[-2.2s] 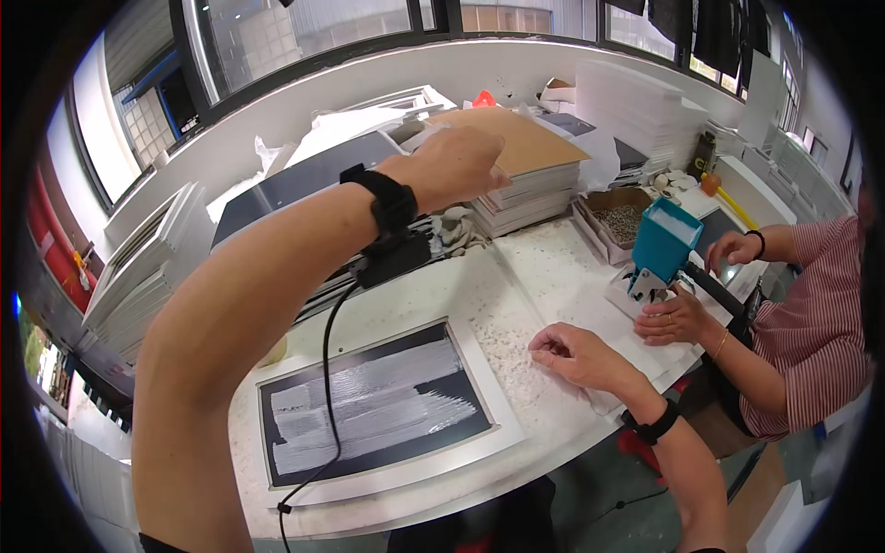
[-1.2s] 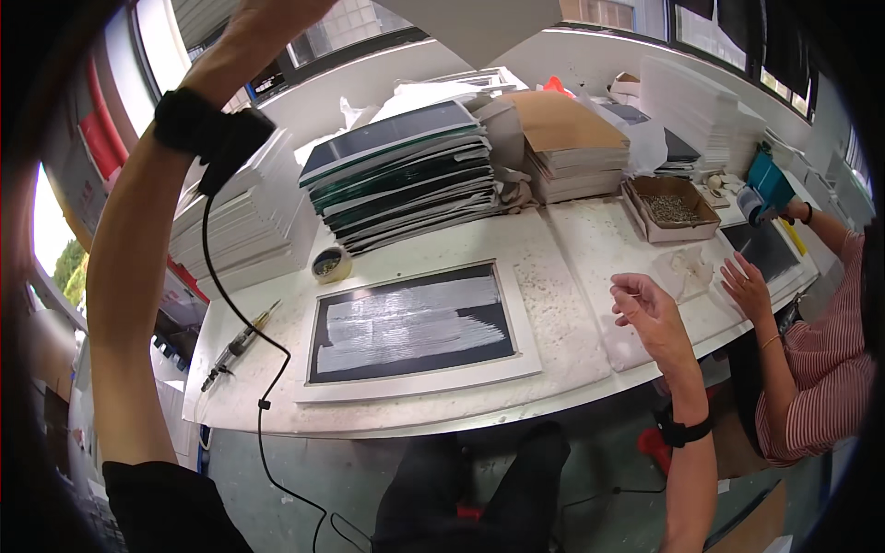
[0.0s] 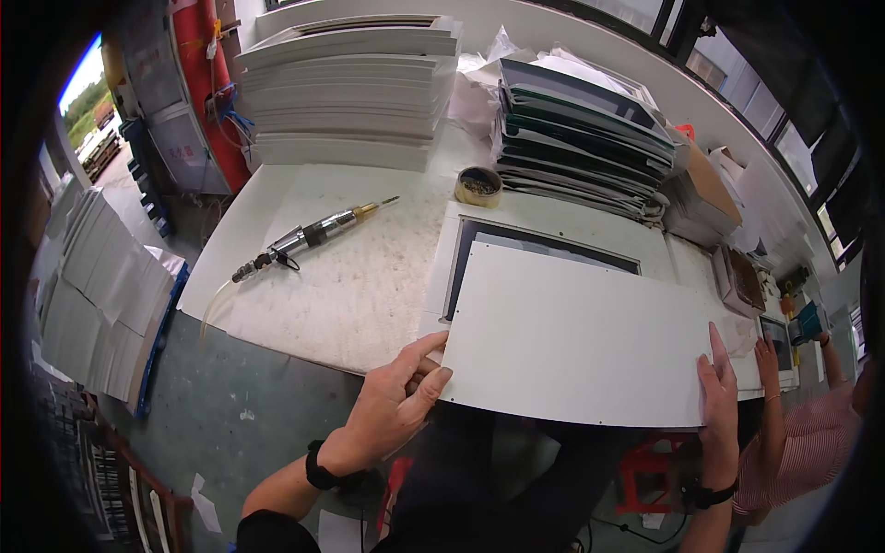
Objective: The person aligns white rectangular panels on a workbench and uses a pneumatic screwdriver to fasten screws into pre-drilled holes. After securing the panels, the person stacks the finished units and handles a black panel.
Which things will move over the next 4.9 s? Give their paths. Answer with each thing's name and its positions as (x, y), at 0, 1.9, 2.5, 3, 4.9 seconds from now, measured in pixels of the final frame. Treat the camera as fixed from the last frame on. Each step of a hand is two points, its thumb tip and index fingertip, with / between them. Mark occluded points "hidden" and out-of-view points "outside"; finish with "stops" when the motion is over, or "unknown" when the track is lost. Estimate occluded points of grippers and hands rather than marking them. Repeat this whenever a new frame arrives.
white backing panel with holes: (581, 339) (552, 276) (555, 281) (548, 295) (574, 304)
white picture frame with dark insert: (553, 256) (553, 256) (553, 256) (553, 256) (566, 310)
left hand: (449, 375)/(446, 340) (411, 361)/(448, 325) (430, 323)/(459, 288) (398, 321)/(429, 294) (582, 401)/(620, 378)

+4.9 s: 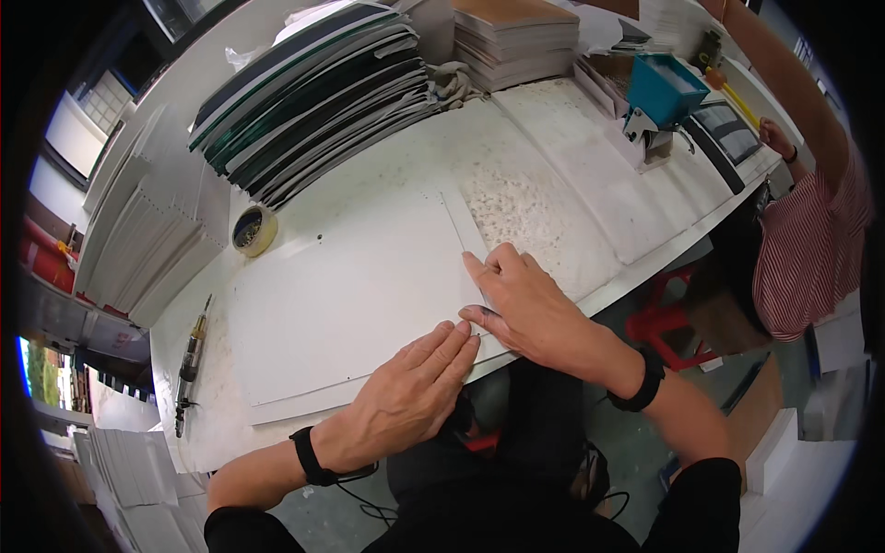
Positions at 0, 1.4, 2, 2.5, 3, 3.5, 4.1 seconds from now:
white backing panel with holes: (359, 297) (365, 327) (366, 336) (360, 342) (368, 353) (393, 301) (389, 296)
white picture frame with dark insert: (362, 304) (370, 339) (374, 345) (368, 350) (376, 361) (392, 315) (390, 305)
left hand: (448, 385)/(474, 338) (438, 405)/(452, 387) (435, 415)/(446, 393) (465, 428)/(465, 400) (463, 452)/(461, 421) (518, 443)/(520, 420) (369, 415)/(343, 375)
right hand: (474, 312)/(474, 259) (500, 399)/(498, 397) (502, 385)/(489, 377) (489, 390)/(481, 377) (500, 365)/(489, 363) (555, 360)/(556, 346) (570, 320)/(575, 294)

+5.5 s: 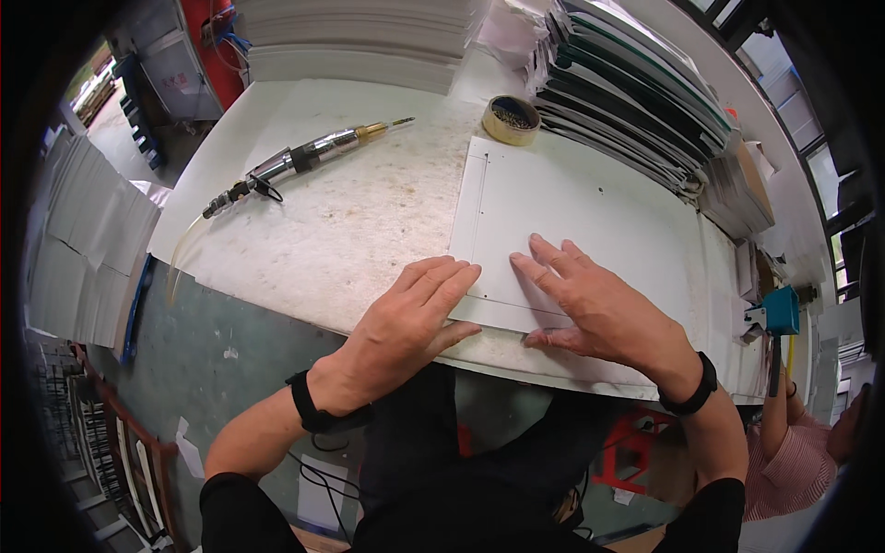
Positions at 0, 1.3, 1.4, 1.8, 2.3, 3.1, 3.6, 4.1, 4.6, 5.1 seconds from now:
left hand: (469, 329)/(475, 280) (487, 246)/(485, 191) (494, 211)/(487, 159) (501, 209)/(491, 162) (505, 245)/(502, 189) (463, 187)/(468, 150) (493, 230)/(500, 178) (485, 232)/(507, 178) (522, 295)/(546, 248) (438, 329)/(465, 292)
right hand: (537, 341)/(526, 258) (528, 264)/(538, 177) (528, 264)/(536, 176) (522, 267)/(534, 179) (537, 274)/(552, 187) (575, 285)/(598, 207) (607, 265)/(634, 218) (638, 277)/(655, 228) (639, 288)/(659, 236) (603, 308)/(612, 222)

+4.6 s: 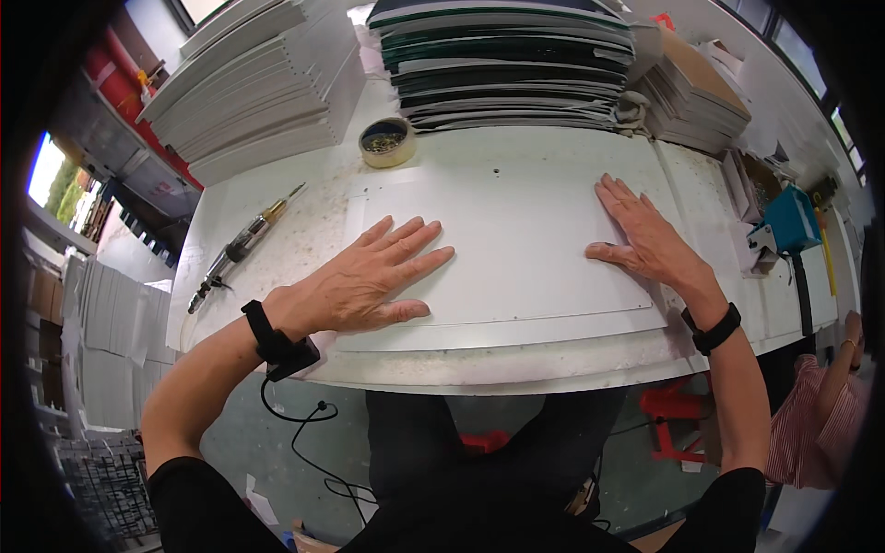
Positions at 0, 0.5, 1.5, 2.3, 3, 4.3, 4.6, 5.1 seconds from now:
pneumatic screwdriver: (243, 243) (243, 243) (243, 243) (161, 231) outside (502, 37) (476, 56) (428, 61)
left hand: (423, 312)/(444, 255) (359, 359)/(365, 324) (260, 313)/(243, 269) (107, 321)/(91, 309) (309, 229)/(306, 218) (393, 140)/(393, 138) (378, 193)/(382, 198) (366, 211)/(377, 214)
right hand: (585, 257)/(601, 187) (535, 295)/(527, 196) (441, 283)/(427, 202) (184, 235)/(173, 205) outside outside outside (349, 10)/outside

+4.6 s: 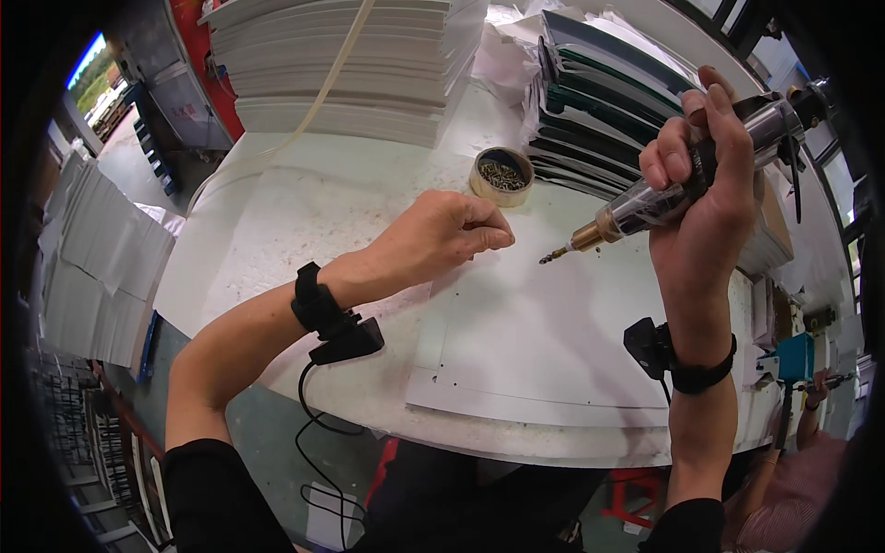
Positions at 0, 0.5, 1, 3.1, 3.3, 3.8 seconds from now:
pneumatic screwdriver: (691, 180) (650, 154) (637, 150) (529, 115) (529, 117) (519, 124)
small screw: hidden (498, 257) (495, 255) (482, 225) stops
left hand: (502, 238)/(497, 243) (485, 255)/(487, 259) (484, 255)/(486, 255) (428, 405)/(445, 385) stops
right hand: (719, 100)/(684, 66) (661, 75)/(639, 51) (643, 70)/(621, 53) (493, 72)/(496, 90) (492, 78)/(495, 94) (473, 94)/(482, 108)

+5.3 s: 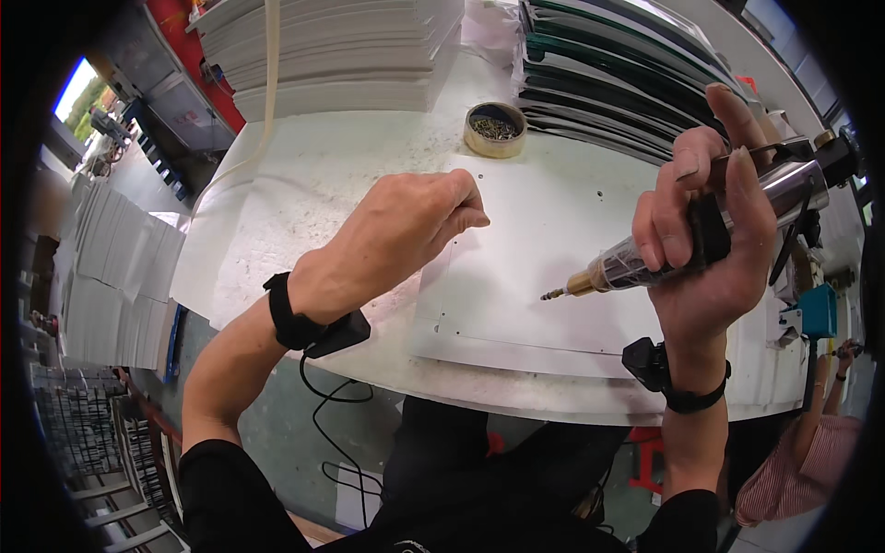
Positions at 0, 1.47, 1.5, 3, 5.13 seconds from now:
pneumatic screwdriver: (712, 228) (602, 270) (601, 267) (513, 229) hidden
small screw: hidden (446, 336) (448, 335) (391, 357) hidden
left hand: (472, 217)/(464, 207) (435, 340)/(440, 336) (437, 340)/(440, 336) (439, 365)/(443, 312) (581, 246)/(573, 247)
right hand: (748, 160)/(692, 77) (693, 174)/(597, 58) (686, 169)/(587, 57) (398, 262)/(431, 248) unknown

